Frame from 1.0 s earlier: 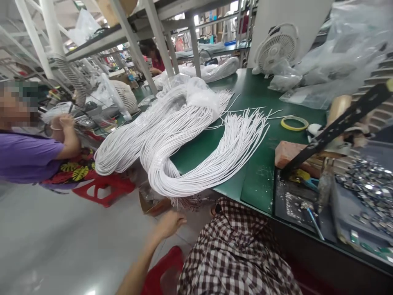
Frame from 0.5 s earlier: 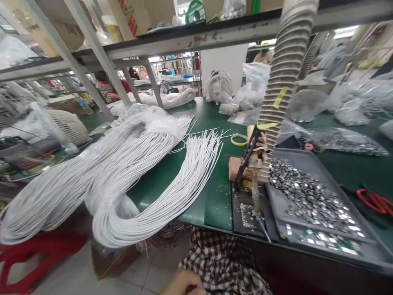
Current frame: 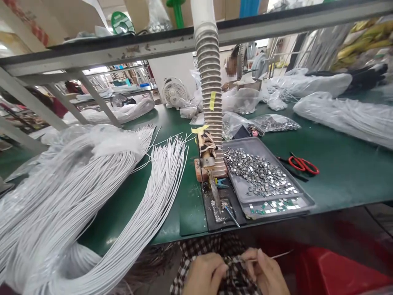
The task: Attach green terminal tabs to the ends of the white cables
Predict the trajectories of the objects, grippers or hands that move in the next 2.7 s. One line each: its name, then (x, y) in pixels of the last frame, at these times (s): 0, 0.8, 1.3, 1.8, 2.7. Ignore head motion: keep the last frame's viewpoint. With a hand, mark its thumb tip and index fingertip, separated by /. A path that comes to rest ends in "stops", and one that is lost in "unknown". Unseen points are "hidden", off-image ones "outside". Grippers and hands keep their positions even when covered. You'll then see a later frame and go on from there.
left hand: (230, 265)/(226, 285) (179, 260)/(186, 253) (127, 240)/(135, 221) (146, 233)/(142, 226) (184, 267)/(184, 260)

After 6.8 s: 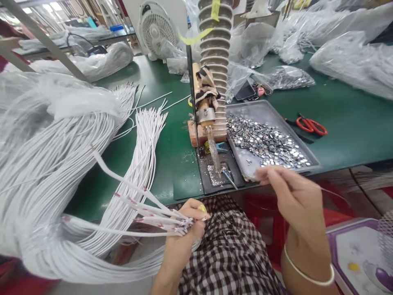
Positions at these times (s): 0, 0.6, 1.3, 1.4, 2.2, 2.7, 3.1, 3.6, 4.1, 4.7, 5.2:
bunch of white cables: (175, 225) (186, 209) (199, 203) (199, 203) (194, 189) (192, 187) (194, 190) (174, 207) (168, 219) (180, 203) (194, 191)
thin solder wire: (307, 185) (268, 178) (253, 192) (253, 192) (260, 192) (261, 193) (260, 195) (249, 203) (263, 197) (248, 211) (259, 199)
small green terminal tab: (258, 174) (241, 185) (226, 193) (227, 193) (222, 181) (222, 179) (221, 183) (210, 194) (208, 205) (214, 190) (223, 182)
left hand: (203, 219)/(209, 218) (210, 198)/(213, 205) (220, 201)/(221, 205) (220, 200)/(222, 204) (213, 185)/(216, 191) (212, 182)/(215, 188) (212, 187)/(214, 193) (199, 200)/(201, 206) (198, 210)/(199, 217) (205, 196)/(205, 203) (214, 187)/(215, 191)
right hand: (263, 172)/(253, 176) (239, 178)/(242, 182) (228, 187)/(224, 194) (230, 187)/(225, 195) (238, 186)/(234, 183) (239, 185)/(234, 181) (239, 188)/(235, 186) (229, 174)/(229, 182) (228, 183)/(227, 192) (229, 175)/(226, 174) (239, 188)/(237, 186)

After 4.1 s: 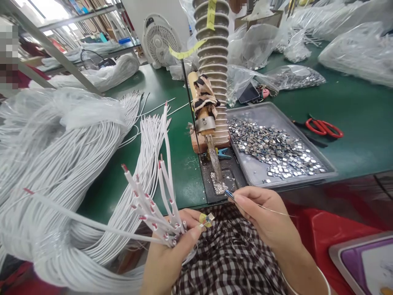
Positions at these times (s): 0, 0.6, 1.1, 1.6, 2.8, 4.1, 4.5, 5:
bunch of white cables: (168, 233) (181, 215) (195, 201) (192, 195) (201, 230) (191, 258) (194, 250) (193, 250)
thin solder wire: (270, 211) (254, 224) (265, 214) (259, 208) (256, 208) (260, 253) (251, 243) (254, 240)
small green terminal tab: (211, 217) (216, 201) (225, 193) (223, 188) hidden hidden hidden hidden
left hand: (199, 223)/(201, 231) (207, 208)/(207, 215) (216, 197)/(217, 203) (215, 191)/(215, 197) (222, 228)/(225, 232) (217, 245)/(217, 260) (221, 244)/(218, 249) (219, 243)/(217, 248)
right hand: (231, 194)/(230, 203) (232, 184)/(229, 182) (243, 199)/(240, 199) (236, 194)/(234, 192) (272, 206)/(259, 215) (224, 244)/(219, 249) (229, 245)/(222, 254) (224, 240)/(220, 250)

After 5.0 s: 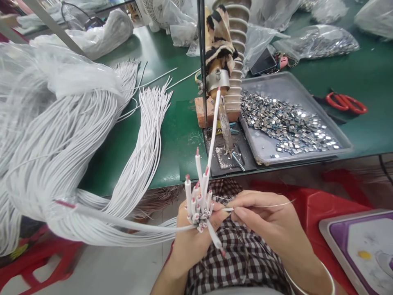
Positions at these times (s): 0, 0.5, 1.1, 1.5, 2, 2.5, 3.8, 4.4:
bunch of white cables: (199, 215) (194, 218) (198, 216) (198, 216) (181, 207) (193, 193) (205, 183) (205, 174)
thin solder wire: (263, 206) (248, 205) (252, 203) (260, 200) (311, 167) (302, 144) (288, 186) (285, 182)
small green terminal tab: hidden hidden hidden hidden hidden (277, 138) (236, 170) (237, 159)
left hand: (225, 209)/(222, 214) (220, 206)/(219, 211) (221, 206)/(223, 209) (221, 208)/(221, 213) (205, 196)/(207, 198) (216, 184)/(219, 190) (220, 176)/(226, 181) (222, 165)/(229, 171)
right hand: (231, 207)/(226, 215) (232, 202)/(233, 218) (232, 201)/(223, 209) (228, 212)/(231, 222) (285, 148)/(271, 153) (279, 136)/(277, 137) (259, 179)/(254, 177) (258, 176)/(252, 171)

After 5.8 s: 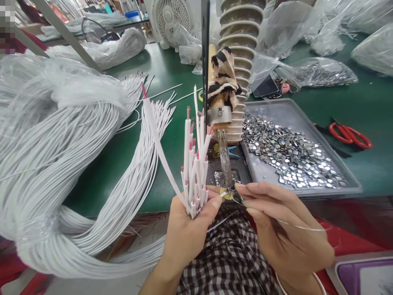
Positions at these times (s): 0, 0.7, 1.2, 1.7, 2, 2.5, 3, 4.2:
bunch of white cables: (194, 202) (187, 235) (150, 261) (173, 262) (180, 252) (187, 244) (189, 221) (198, 208)
thin solder wire: (284, 222) (275, 233) outside outside (263, 283) (260, 242) (305, 171) (283, 238)
small green terminal tab: hidden hidden hidden hidden hidden hidden (274, 165) (237, 199)
left hand: (216, 196)/(221, 207) (208, 225)/(216, 233) (173, 242)/(195, 250) (211, 264)/(217, 265) (212, 249)/(215, 255) (216, 243)/(219, 248) (212, 218)/(216, 221) (220, 205)/(228, 214)
right hand: (250, 205)/(244, 204) (239, 220)/(238, 220) (204, 263)/(201, 260) (221, 269)/(215, 278) (224, 255)/(213, 263) (230, 235)/(229, 255) (281, 165)/(274, 172) (252, 216)/(247, 210)

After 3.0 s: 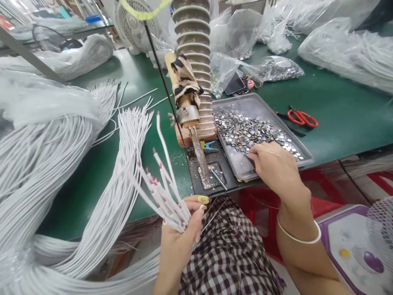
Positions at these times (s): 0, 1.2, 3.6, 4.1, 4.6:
bunch of white cables: (177, 216) (183, 202) (152, 253) (155, 249) (177, 237)
thin solder wire: (270, 152) (252, 208) hidden (234, 256) (243, 231)
small green terminal tab: (247, 152) (216, 186) hidden hidden hidden
left hand: (198, 208)/(202, 211) (203, 195)/(209, 200) (186, 245)/(207, 242) (183, 236)/(203, 226) (207, 232)/(214, 236)
right hand: (252, 151)/(249, 158) (230, 198)/(223, 193) unknown

